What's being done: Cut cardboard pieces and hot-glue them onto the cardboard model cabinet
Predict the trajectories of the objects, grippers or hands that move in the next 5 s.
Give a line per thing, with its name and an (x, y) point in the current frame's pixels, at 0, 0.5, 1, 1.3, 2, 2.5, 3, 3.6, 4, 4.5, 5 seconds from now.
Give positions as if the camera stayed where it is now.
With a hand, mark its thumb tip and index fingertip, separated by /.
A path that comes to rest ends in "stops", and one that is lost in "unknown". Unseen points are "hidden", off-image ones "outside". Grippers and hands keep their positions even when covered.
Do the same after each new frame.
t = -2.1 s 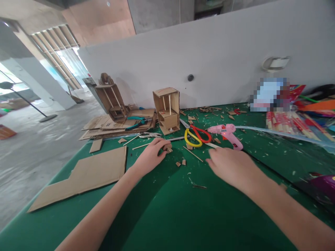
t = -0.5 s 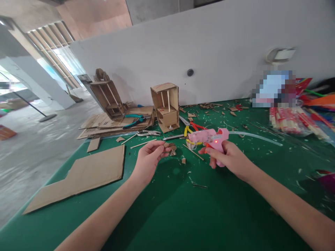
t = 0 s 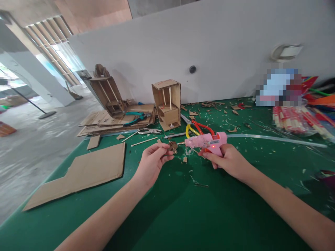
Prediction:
pink hot glue gun: (209, 142) (215, 134) (215, 135) (218, 134) (218, 137) (213, 142) (210, 146) (207, 148) stops
tiny cardboard piece: (171, 151) (164, 141) (167, 132) (170, 138) (176, 158) (175, 155) (174, 153) stops
left hand: (167, 148)/(168, 148) (163, 142)/(165, 141) (165, 131)/(165, 134) (170, 138)/(170, 138) (178, 155)/(173, 155) (178, 154)/(169, 150) (173, 150)/(173, 152) (173, 150)/(172, 153) stops
right hand: (202, 153)/(209, 161) (205, 146)/(207, 150) (205, 146)/(207, 151) (207, 144)/(210, 148) (211, 142)/(218, 160) (207, 149)/(206, 158) (205, 155)/(204, 162) (203, 156)/(203, 161) (203, 156)/(204, 162) (202, 157)/(207, 165) (202, 157)/(208, 165)

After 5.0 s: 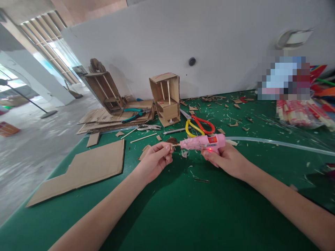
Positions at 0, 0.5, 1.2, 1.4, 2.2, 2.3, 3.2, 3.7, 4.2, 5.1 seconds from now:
pink hot glue gun: (206, 143) (205, 144) (206, 143) (206, 143) (206, 143) (207, 142) (206, 144) (236, 116) (237, 117) (240, 118)
tiny cardboard piece: (172, 147) (172, 148) (173, 147) (173, 147) (173, 148) (173, 147) (173, 147) (166, 143) (157, 138) (152, 135)
left hand: (171, 146)/(170, 149) (171, 145)/(169, 148) (171, 146)/(170, 149) (172, 145)/(170, 149) (172, 146)/(170, 150) (172, 146)/(170, 150) (172, 145)/(170, 149) (166, 143)/(166, 145) (158, 140)/(158, 139) (151, 135)/(151, 135)
right hand: (202, 151)/(208, 160) (201, 153)/(211, 162) (202, 150)/(214, 160) (202, 151)/(215, 161) (202, 151)/(215, 161) (202, 150)/(215, 160) (202, 151)/(214, 161) (229, 121)/(228, 132) unknown

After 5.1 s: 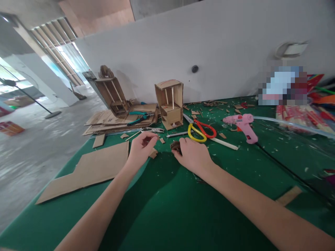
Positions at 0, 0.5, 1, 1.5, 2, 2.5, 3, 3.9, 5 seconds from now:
round cardboard wheel on a stick: (176, 146) (191, 146) (189, 147) (189, 150) (192, 150) (194, 152) (197, 150) (196, 158) (197, 164)
tiny cardboard piece: (158, 137) (169, 145) (176, 150) (178, 151) (181, 155) (183, 157) (182, 155) (185, 158) (189, 163)
left hand: (158, 138)/(158, 138) (168, 143)/(168, 145) (176, 148)/(176, 152) (176, 150)/(177, 152) (180, 154)/(181, 156) (183, 155)/(184, 158) (182, 153)/(182, 156) (185, 158)/(185, 158) (188, 163)/(188, 165)
right hand: (174, 150)/(181, 147) (193, 149)/(192, 142) (195, 149)/(189, 139) (195, 151)/(189, 139) (193, 153)/(189, 141) (194, 150)/(188, 145) (194, 156)/(193, 145) (188, 161)/(189, 160) (189, 165)/(190, 165)

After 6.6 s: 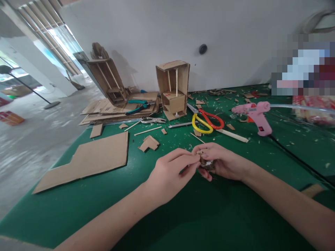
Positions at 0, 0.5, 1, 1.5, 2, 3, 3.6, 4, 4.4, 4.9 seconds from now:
round cardboard wheel on a stick: (207, 163) (206, 162) (204, 156) (205, 146) (206, 140) (188, 147) (186, 149) (177, 143) (187, 148) (190, 150)
left hand: (196, 163)/(202, 162) (195, 163)/(201, 162) (194, 171)/(202, 145) (165, 137)/(171, 132) (169, 136)/(176, 133) (193, 151)/(188, 143) (182, 142)/(185, 139) (172, 135)/(177, 133) (185, 145)/(184, 136) (192, 157)/(185, 130)
right hand: (200, 158)/(195, 160) (198, 157)/(194, 158) (203, 156)/(192, 150) (203, 140)/(197, 137) (208, 132)/(201, 133) (192, 145)/(191, 144) (211, 126)/(209, 128) (236, 112)/(233, 110) (199, 144)/(193, 136) (194, 147)/(192, 146)

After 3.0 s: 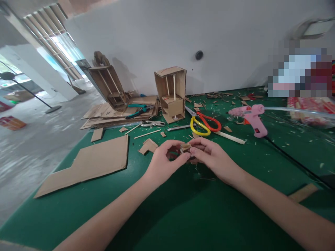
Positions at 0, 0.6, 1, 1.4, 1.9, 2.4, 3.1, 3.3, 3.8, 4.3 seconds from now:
round cardboard wheel on a stick: (186, 149) (184, 151) (175, 146) (185, 151) (188, 154) (187, 161) (185, 152) (187, 156) (185, 153) (166, 140)
small rectangular cardboard block: hidden hidden hidden (183, 143) (188, 145) (186, 153) (186, 148) (187, 150) (195, 137) (190, 149)
left hand: (190, 153)/(186, 146) (180, 145)/(183, 142) (171, 138)/(176, 136) (183, 147)/(182, 139) (189, 159)/(183, 133) (192, 167)/(191, 149) (186, 158)/(180, 134) (188, 162)/(183, 136) (184, 156)/(180, 135) (164, 136)/(162, 128)
right hand: (189, 148)/(189, 146) (207, 129)/(205, 131) (230, 115)/(227, 113) (195, 147)/(190, 139) (191, 149)/(189, 149) (191, 152)/(188, 154) (191, 149)/(187, 144) (189, 154)/(186, 149) (197, 141)/(194, 140) (196, 150)/(194, 145)

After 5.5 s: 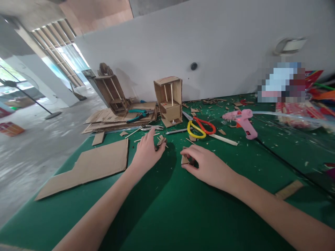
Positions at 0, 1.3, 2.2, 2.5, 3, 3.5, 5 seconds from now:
pink hot glue gun: (241, 119) (240, 116) (214, 139) (211, 145) stops
small rectangular cardboard block: (185, 160) hidden (178, 162) stops
left hand: (164, 143)/(160, 131) (191, 164)/(193, 161) (174, 145)/(172, 145) (177, 148)/(175, 147) (177, 148)/(175, 147) (177, 149)/(175, 148) (173, 145)/(169, 142)
right hand: (186, 163)/(181, 157) (236, 122)/(252, 129) (208, 145)/(212, 158) (202, 153)/(200, 156) (201, 156)/(195, 151) (201, 157)/(195, 150) (204, 156)/(200, 156)

